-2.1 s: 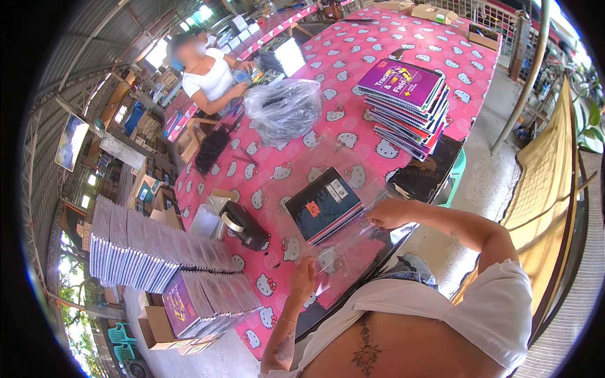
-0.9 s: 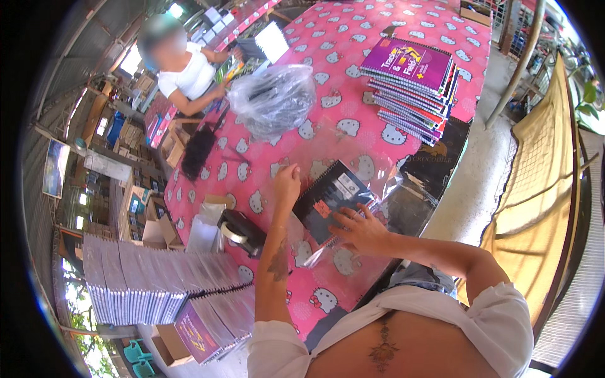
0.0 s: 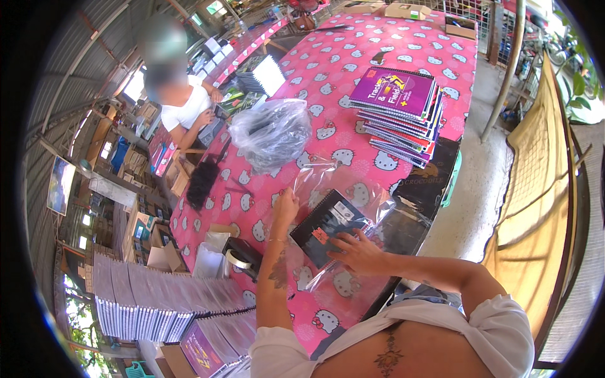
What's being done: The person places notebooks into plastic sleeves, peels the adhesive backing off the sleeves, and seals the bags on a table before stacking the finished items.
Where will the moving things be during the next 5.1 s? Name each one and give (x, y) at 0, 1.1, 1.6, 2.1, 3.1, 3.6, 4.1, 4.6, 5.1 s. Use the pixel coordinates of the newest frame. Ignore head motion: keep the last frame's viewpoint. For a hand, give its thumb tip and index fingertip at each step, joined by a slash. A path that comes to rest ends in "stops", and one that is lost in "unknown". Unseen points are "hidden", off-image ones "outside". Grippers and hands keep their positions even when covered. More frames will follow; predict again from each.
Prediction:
left hand: (297, 199)/(293, 196) (332, 235)/(328, 230) (337, 233)/(331, 224) (330, 236)/(326, 229) (337, 250)/(329, 241) (252, 272)/(256, 272) (265, 286)/(263, 286) (333, 237)/(330, 249) (357, 243)/(347, 238)
right hand: (347, 267)/(330, 254) (354, 247)/(340, 235) (364, 179)/(362, 166) (357, 243)/(349, 232) (349, 240)/(345, 235) (356, 242)/(345, 231) (354, 239)/(349, 233) (353, 245)/(349, 237) (318, 218)/(316, 209)

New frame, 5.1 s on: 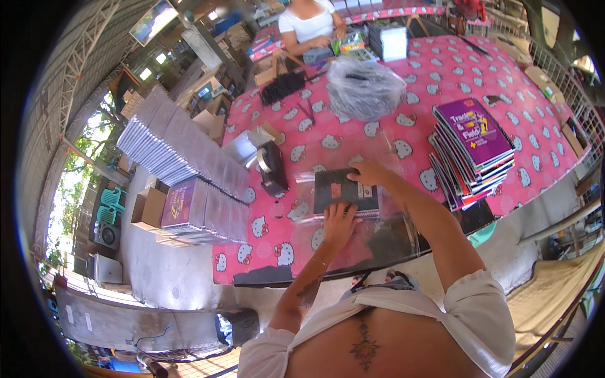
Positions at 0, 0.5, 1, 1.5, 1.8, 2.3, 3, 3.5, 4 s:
bundle of spiral notebooks with purple cover: (346, 193) (336, 188) (339, 189) (332, 192) (334, 193) (340, 189) (339, 187) (338, 189) (342, 191)
clear plastic wrapping sheet: (346, 193) (335, 180) (337, 183) (329, 186) (329, 186) (338, 178) (338, 176) (338, 184) (343, 176)
left hand: (357, 220)/(352, 209) (298, 187)/(296, 179) (281, 173)/(282, 173) (265, 191)/(263, 189) (293, 165)/(293, 152) (322, 159)/(324, 153) (320, 160)/(316, 135) (327, 205)/(321, 165) (320, 171)/(324, 158)
right hand: (346, 178)/(351, 171) (365, 150)/(360, 136) (312, 178)/(310, 158) (301, 184)/(304, 167) (297, 187)/(300, 175) (358, 187)/(351, 168) (328, 145)/(324, 144) (359, 201)/(330, 157) (345, 154)/(343, 150)

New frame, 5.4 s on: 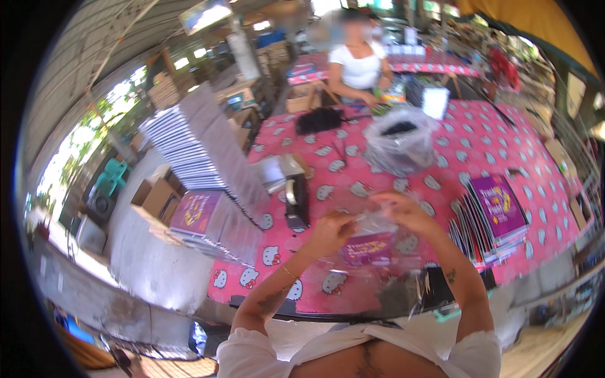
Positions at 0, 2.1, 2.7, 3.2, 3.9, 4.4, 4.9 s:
bundle of spiral notebooks with purple cover: (368, 242) (368, 242) (368, 242) (368, 242) (367, 230) (368, 248) (356, 256)
clear plastic wrapping sheet: (368, 232) (365, 230) (372, 228) (379, 229) (376, 223) (371, 236) (358, 248)
left hand: (354, 228)/(357, 218) (294, 211)/(295, 211) (363, 205)/(359, 199) (379, 213)/(379, 198) (332, 247)/(324, 228) (301, 202)/(302, 199) (294, 219)/(294, 220)
right hand: (384, 215)/(376, 203) (377, 216)/(378, 207) (381, 215)/(383, 205) (381, 215)/(382, 198) (386, 246)/(385, 228) (404, 214)/(404, 201) (343, 254)/(346, 238)

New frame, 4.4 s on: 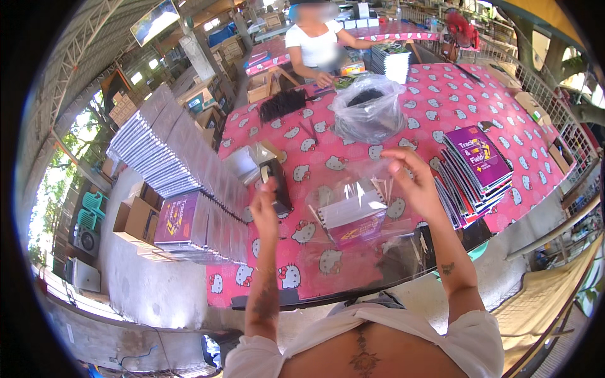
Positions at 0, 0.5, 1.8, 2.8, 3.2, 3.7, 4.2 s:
bundle of spiral notebooks with purple cover: (353, 219) (342, 231) (350, 224) (355, 222) (355, 218) (347, 216) (347, 216)
clear plastic wrapping sheet: (353, 206) (343, 221) (351, 211) (354, 214) (354, 210) (352, 210) (344, 210)
left hand: (273, 189)/(274, 186) (270, 209)/(271, 210) (353, 199)/(344, 167) (341, 222)/(338, 207) (339, 200)/(329, 186) (275, 189)/(270, 186) (264, 210)/(264, 210)
right hand: (383, 176)/(378, 163) (329, 231)/(328, 214) (365, 234)/(351, 211) (361, 214)/(355, 204) (357, 200)/(355, 184) (352, 197)/(351, 189) (351, 198)/(347, 189)

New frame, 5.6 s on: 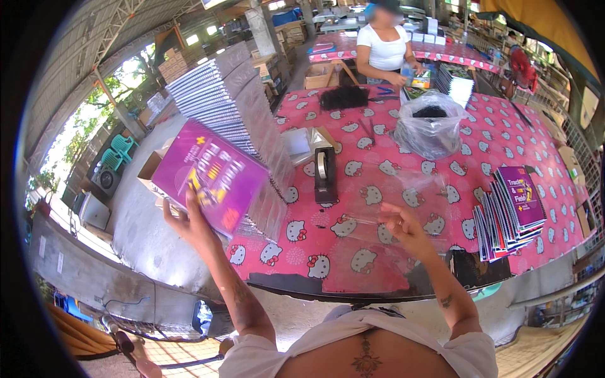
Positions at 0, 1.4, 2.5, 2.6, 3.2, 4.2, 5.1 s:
bundle of spiral notebooks with purple cover: (521, 198) (513, 193) (374, 250) (374, 249) (378, 253) (399, 221) (399, 215)
left hand: (195, 194)/(183, 191) (480, 224)/(501, 213) (364, 265)/(350, 232) (364, 265)/(349, 230) (387, 278)/(387, 226) (386, 216)/(366, 222) (342, 210)/(343, 214)
right hand: (389, 229)/(386, 208) (532, 189)/(519, 182) (381, 266)/(407, 235) (380, 268)/(408, 236) (377, 274)/(398, 243) (419, 231)/(419, 237) (437, 237)/(437, 237)

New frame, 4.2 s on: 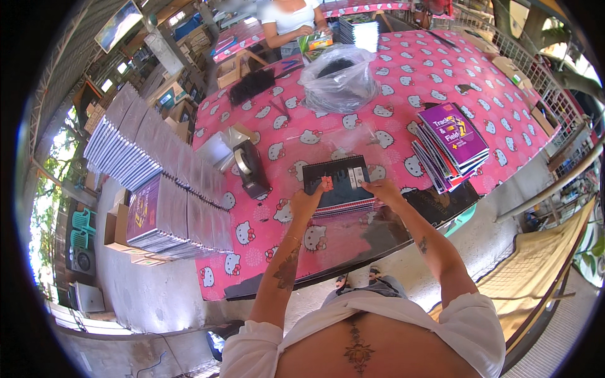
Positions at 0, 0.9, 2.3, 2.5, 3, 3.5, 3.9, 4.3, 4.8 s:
clear plastic wrapping sheet: (342, 194) (335, 191) (338, 186) (341, 186) (339, 183) (343, 177) (336, 169) (335, 176) (333, 174)
left hand: (322, 186)/(307, 198) (278, 197)/(281, 200) (275, 189)/(272, 183) (317, 148)/(317, 142) (325, 141)/(325, 135) (326, 144)/(329, 136) (330, 148)/(329, 140) (335, 182)/(336, 178) (335, 183)/(336, 178)
right hand: (361, 188)/(365, 193) (381, 187)/(382, 187) (323, 221)/(321, 198) (324, 222)/(321, 201) (326, 222)/(319, 201) (331, 218)/(323, 198) (326, 217)/(317, 198) (331, 215)/(326, 197) (361, 155)/(362, 150)

